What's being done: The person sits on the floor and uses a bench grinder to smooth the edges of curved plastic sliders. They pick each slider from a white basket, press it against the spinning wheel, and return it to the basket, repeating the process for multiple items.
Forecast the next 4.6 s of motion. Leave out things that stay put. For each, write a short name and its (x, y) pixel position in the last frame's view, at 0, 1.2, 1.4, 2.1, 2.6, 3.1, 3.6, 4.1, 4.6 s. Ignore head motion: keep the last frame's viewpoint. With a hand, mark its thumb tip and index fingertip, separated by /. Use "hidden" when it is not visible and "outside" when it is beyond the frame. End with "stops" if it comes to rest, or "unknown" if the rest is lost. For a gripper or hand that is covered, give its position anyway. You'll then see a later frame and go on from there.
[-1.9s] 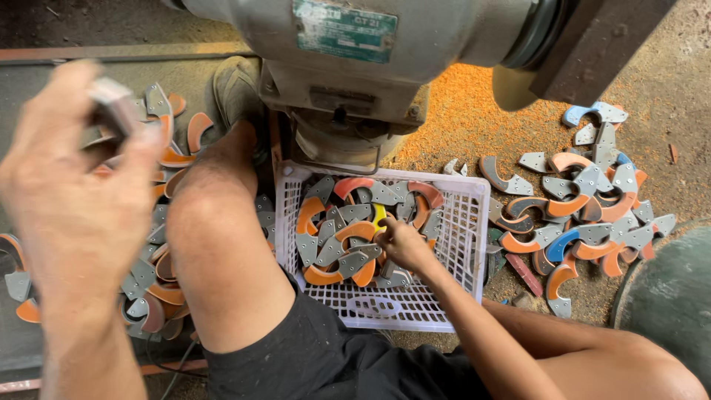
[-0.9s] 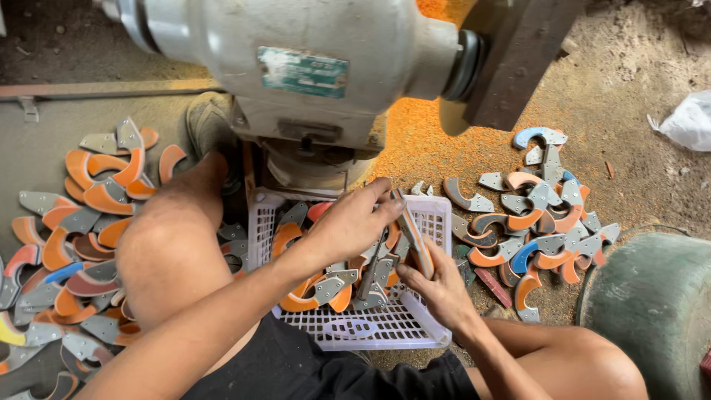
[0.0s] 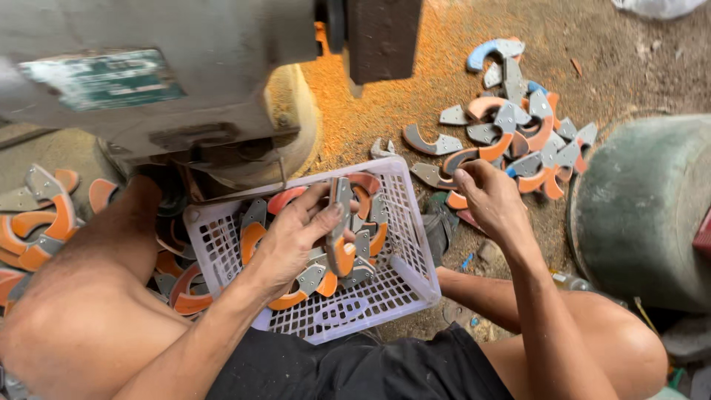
orange curved slider with grey plate: (340, 228) (361, 253) (364, 257) (324, 277) (338, 317) (346, 280) (363, 241) (371, 218) (379, 183)
metal try square: hidden (417, 223) (428, 221) (402, 270) (403, 274) (493, 221) (476, 241) (462, 258) (462, 258)
left hand: (340, 206)/(355, 193) (367, 219)/(375, 214) (369, 222)/(379, 216) (325, 234)/(349, 233) (363, 282)/(361, 275) (357, 298)/(356, 277) (354, 217)/(355, 190) (351, 168)/(364, 162) (365, 195)/(389, 197)
right hand: (453, 175)/(456, 172) (438, 230)/(434, 211) (424, 227)/(416, 221) (399, 301)/(396, 317) (386, 294)/(380, 309) (486, 226)/(474, 235) (354, 307)/(364, 262) (348, 248)/(361, 273) (365, 214)/(372, 237)

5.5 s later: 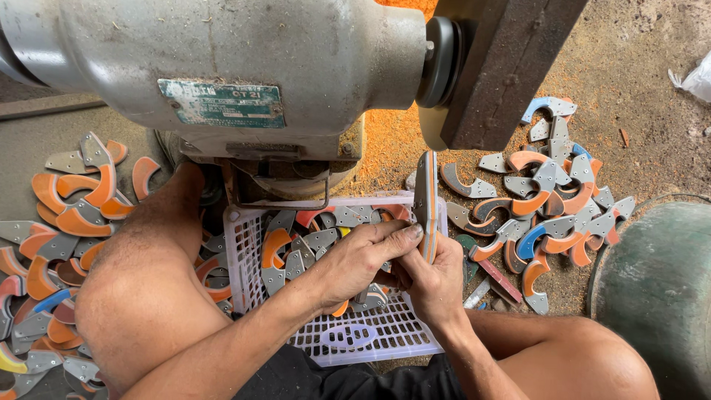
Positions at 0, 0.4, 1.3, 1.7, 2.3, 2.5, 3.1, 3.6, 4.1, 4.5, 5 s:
orange curved slider with grey plate: (427, 209) (425, 209) (423, 201) (426, 197) (426, 190) (427, 188) (426, 180) (429, 174) (429, 171) (427, 167) (427, 165)
left hand: (411, 228)/(427, 252) (410, 228)/(424, 251) (411, 219)/(417, 252) (412, 216)/(421, 247) (414, 208)/(424, 237) (415, 206)/(426, 236) (413, 197)/(427, 228) (414, 190)/(426, 222) (415, 184)/(427, 215) (412, 176)/(425, 208) (411, 170)/(421, 211)
right hand: (403, 237)/(405, 267) (402, 237)/(403, 266) (401, 229)/(403, 257) (403, 226)/(402, 252) (405, 218)/(404, 248) (406, 216)/(405, 245) (405, 206)/(403, 235) (406, 200)/(406, 225) (407, 193)/(402, 219) (406, 185)/(404, 212) (405, 183)/(403, 208)

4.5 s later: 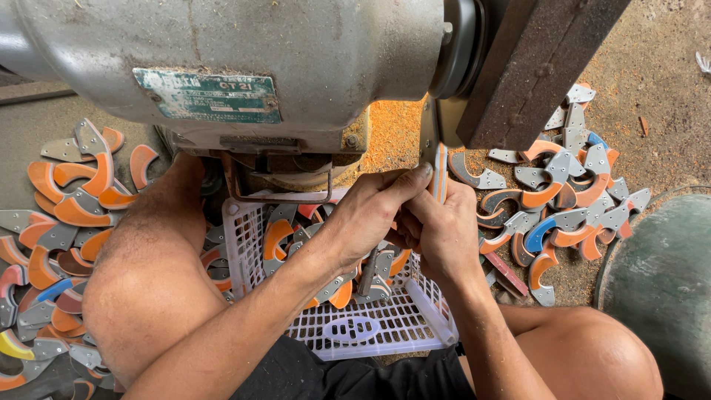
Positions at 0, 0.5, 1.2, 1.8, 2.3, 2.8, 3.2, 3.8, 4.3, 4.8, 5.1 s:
orange curved slider with grey plate: (434, 157) (434, 154) (412, 211) (430, 225) (429, 217) (430, 210) (430, 206) (428, 201) (428, 200) stops
left hand: (418, 166)/(432, 201) (418, 160)/(427, 203) (411, 189)/(407, 176) (423, 230)/(430, 219) (419, 217)/(429, 216) (420, 209)/(432, 206) (419, 206)/(431, 205) (417, 202)/(428, 199) (417, 200)/(427, 198) (418, 196)/(427, 191) (419, 195)/(427, 191)
right hand: (411, 176)/(410, 205) (410, 174)/(408, 201) (433, 207)/(415, 205) (451, 205)/(409, 221) (448, 196)/(412, 220) (447, 190)/(408, 217) (445, 185)/(416, 222) (437, 179)/(416, 208) (437, 178)/(416, 211) (438, 170)/(412, 200) (438, 168)/(415, 202)

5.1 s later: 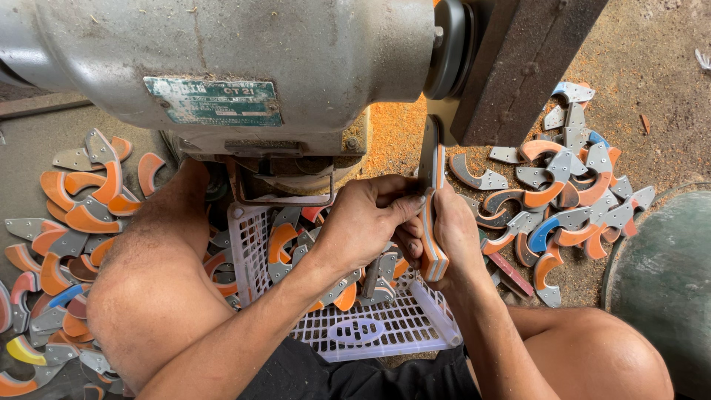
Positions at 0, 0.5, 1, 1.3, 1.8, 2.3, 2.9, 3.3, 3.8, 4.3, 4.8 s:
orange curved slider with grey plate: (432, 198) (434, 194) (435, 190) (436, 187) (439, 184) (439, 182) (440, 181) (439, 179) (441, 176) stops
left hand: (420, 197)/(429, 194) (421, 194)/(426, 193) (424, 189)/(428, 187) (423, 186)/(429, 184) (424, 183)/(429, 185) (425, 179)/(430, 181) (426, 174)/(429, 179) (425, 170)/(430, 174) (425, 165)/(432, 169) (425, 165)/(431, 166) (428, 158)/(435, 163)
right hand: (439, 171)/(417, 205) (442, 171)/(421, 206) (444, 165)/(423, 200) (445, 160)/(423, 194) (444, 163)/(425, 189) (443, 161)/(426, 191) (444, 154)/(429, 190) (448, 150)/(429, 191) (442, 151)/(426, 183) (447, 144)/(428, 176) (445, 141)/(427, 170)

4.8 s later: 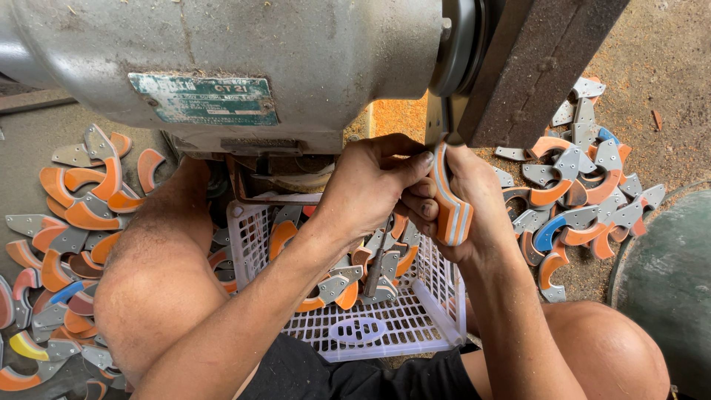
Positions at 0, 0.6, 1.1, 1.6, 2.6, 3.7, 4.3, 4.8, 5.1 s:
orange curved slider with grey plate: (444, 171) (447, 170) (441, 166) (408, 207) (431, 207) (415, 222) (420, 215) (429, 206) (432, 205)
left hand: (427, 157)/(434, 161) (429, 152)/(434, 162) (420, 154)/(426, 166) (425, 207)/(397, 172) (434, 249)/(427, 233) (425, 229)/(424, 205) (431, 220)/(428, 189) (439, 210)/(433, 189) (439, 207)/(436, 187)
right hand: (444, 138)/(427, 169) (448, 132)/(431, 163) (440, 136)/(423, 164) (400, 234)/(420, 218) (408, 233)/(404, 254) (421, 252)/(421, 229) (443, 204)/(437, 205) (446, 194)/(449, 202) (446, 188)/(451, 200)

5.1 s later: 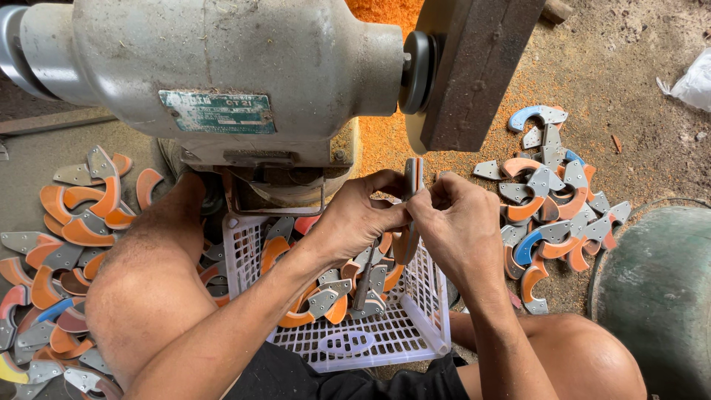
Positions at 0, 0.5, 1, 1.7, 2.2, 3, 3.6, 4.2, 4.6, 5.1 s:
orange curved slider with grey plate: (410, 208) (409, 206) (410, 200) (416, 184) (417, 168) (418, 165) (415, 167) (83, 229) (30, 303) hidden
dark curved slider with grey plate: (363, 282) (363, 282) (363, 282) (363, 282) (363, 282) (363, 282) (363, 282) (345, 293) (325, 286) (357, 292)
left hand: (416, 209)/(414, 193) (417, 208)/(413, 193) (417, 200)/(414, 190) (415, 188)/(410, 178) (415, 200)/(414, 210) (415, 185)/(414, 203) (409, 200)/(408, 215) (109, 283)/(89, 249) (58, 295)/(29, 297) (352, 336)/(343, 274)
right hand: (421, 192)/(426, 203) (420, 190)/(426, 204) (422, 186)/(432, 198) (389, 225)/(384, 223) (402, 199)/(397, 217) (403, 188)/(398, 210) (396, 201)/(390, 218) (339, 295)/(342, 277) (323, 315)/(311, 298) (367, 262)/(365, 272)

